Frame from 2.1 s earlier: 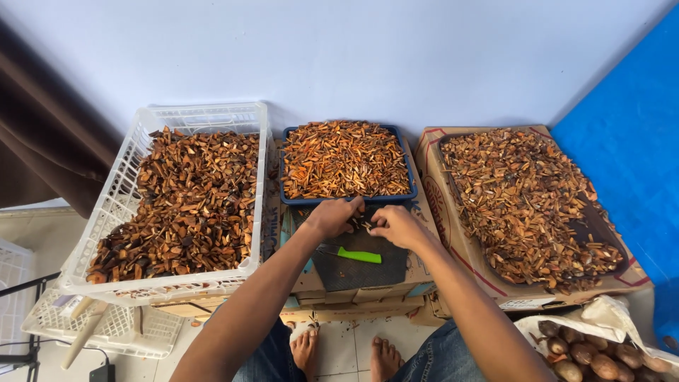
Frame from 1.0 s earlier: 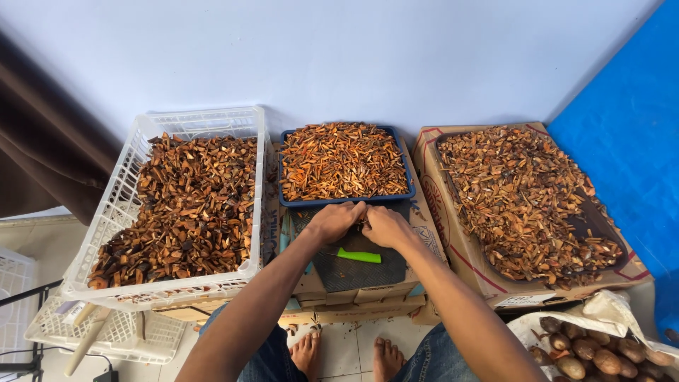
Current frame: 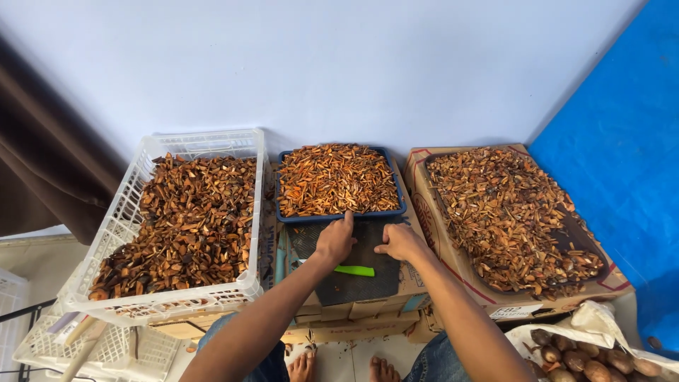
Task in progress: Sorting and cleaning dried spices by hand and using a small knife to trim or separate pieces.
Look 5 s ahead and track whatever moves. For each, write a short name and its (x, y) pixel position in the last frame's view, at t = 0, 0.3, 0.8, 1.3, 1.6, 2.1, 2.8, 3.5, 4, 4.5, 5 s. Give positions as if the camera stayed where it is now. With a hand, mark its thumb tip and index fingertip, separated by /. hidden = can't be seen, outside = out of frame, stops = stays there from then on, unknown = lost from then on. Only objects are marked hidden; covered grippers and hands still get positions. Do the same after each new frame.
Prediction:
orange-brown dried spice piece: hidden hidden hidden hidden hidden hidden hidden (570, 215) (552, 208) (398, 209) (349, 244)
left hand: (352, 241)/(347, 223) (345, 236)/(348, 225) (345, 235)/(351, 227) (349, 220)/(353, 213) (333, 197)/(337, 191) (349, 192)/(342, 187) (531, 226)/(535, 214) (554, 225)/(564, 215) (543, 219)/(549, 209) (418, 221)/(402, 211) (345, 246)/(338, 240)
right hand: (379, 250)/(386, 245) (380, 248)/(382, 247) (379, 248)/(385, 251) (377, 250)/(385, 249) (356, 240)/(367, 242) (376, 198)/(374, 204) (567, 234)/(560, 229) (569, 228)/(567, 219) (573, 218)/(569, 212) (422, 223)/(418, 219) (367, 266)/(368, 261)

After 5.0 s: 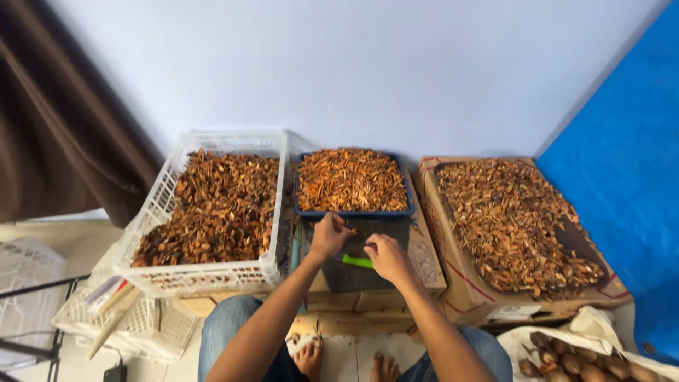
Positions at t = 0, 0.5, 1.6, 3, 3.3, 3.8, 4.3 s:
small knife with green handle: (351, 260) (360, 252) (363, 249) (360, 250) (358, 247) stops
right hand: (367, 250)/(368, 247) (369, 274)/(373, 264) (369, 261)/(372, 268) (365, 262)/(367, 269) (362, 260)/(365, 268) (359, 255)/(362, 264) (362, 254)/(365, 263)

